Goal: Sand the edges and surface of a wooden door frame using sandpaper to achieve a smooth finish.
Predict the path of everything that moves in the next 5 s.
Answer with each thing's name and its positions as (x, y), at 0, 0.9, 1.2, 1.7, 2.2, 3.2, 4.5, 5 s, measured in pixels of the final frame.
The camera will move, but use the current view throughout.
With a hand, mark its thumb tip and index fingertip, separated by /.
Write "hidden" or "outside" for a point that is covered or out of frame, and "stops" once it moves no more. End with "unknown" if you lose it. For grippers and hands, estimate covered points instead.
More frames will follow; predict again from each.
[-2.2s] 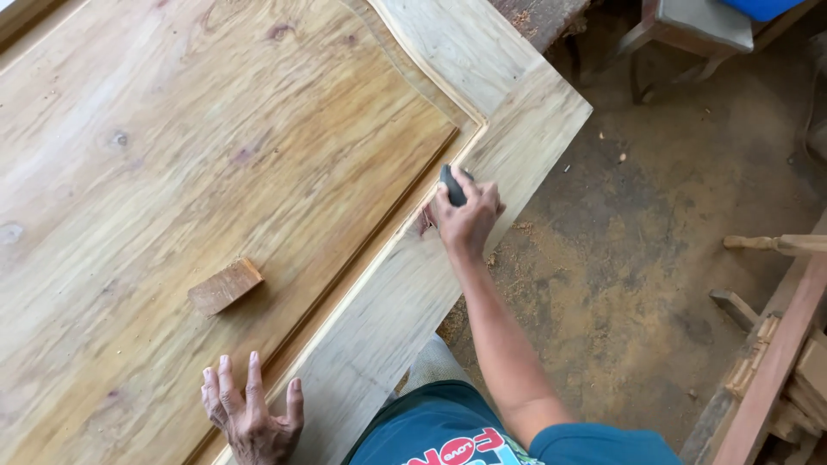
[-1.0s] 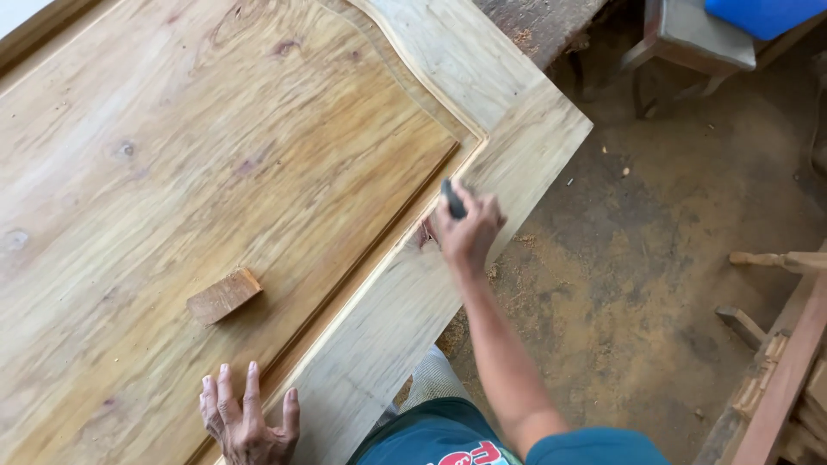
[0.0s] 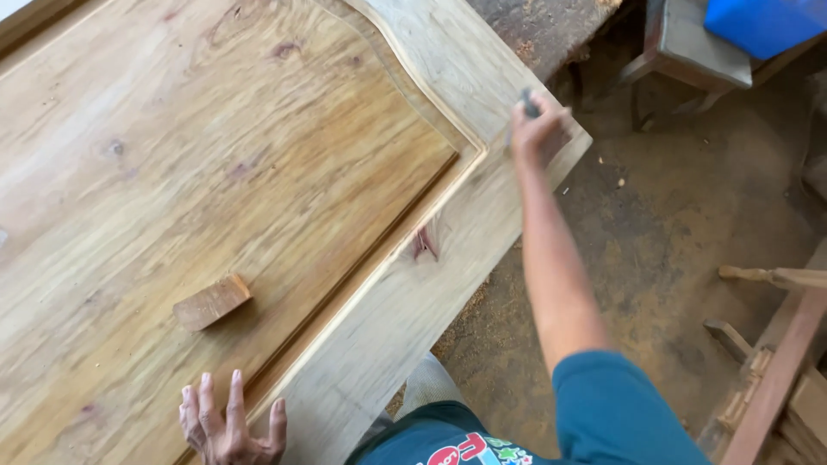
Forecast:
dark gray folded sandpaper: (531, 105) (552, 70) (522, 123) (488, 156) (548, 75) (561, 87) (558, 136) (530, 202)
right hand: (522, 107)/(531, 98) (544, 69)/(552, 61) (514, 128)/(526, 113) (475, 160)/(487, 142) (541, 75)/(546, 67) (554, 86)/(563, 78) (550, 137)/(560, 127) (519, 203)/(533, 191)

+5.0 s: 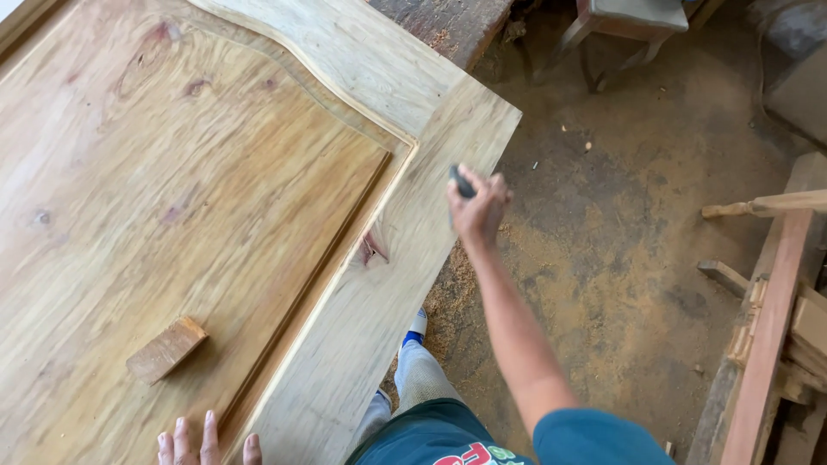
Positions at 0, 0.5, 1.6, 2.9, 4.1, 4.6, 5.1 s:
dark gray folded sandpaper: (463, 183) (500, 81) (523, 90) (499, 113) (460, 135) (411, 176) (465, 64)
right hand: (452, 186)/(463, 171) (494, 84)/(503, 74) (516, 91)/(524, 83) (491, 117)/(503, 107) (455, 138)/(462, 124) (404, 175)/(409, 158) (456, 69)/(464, 58)

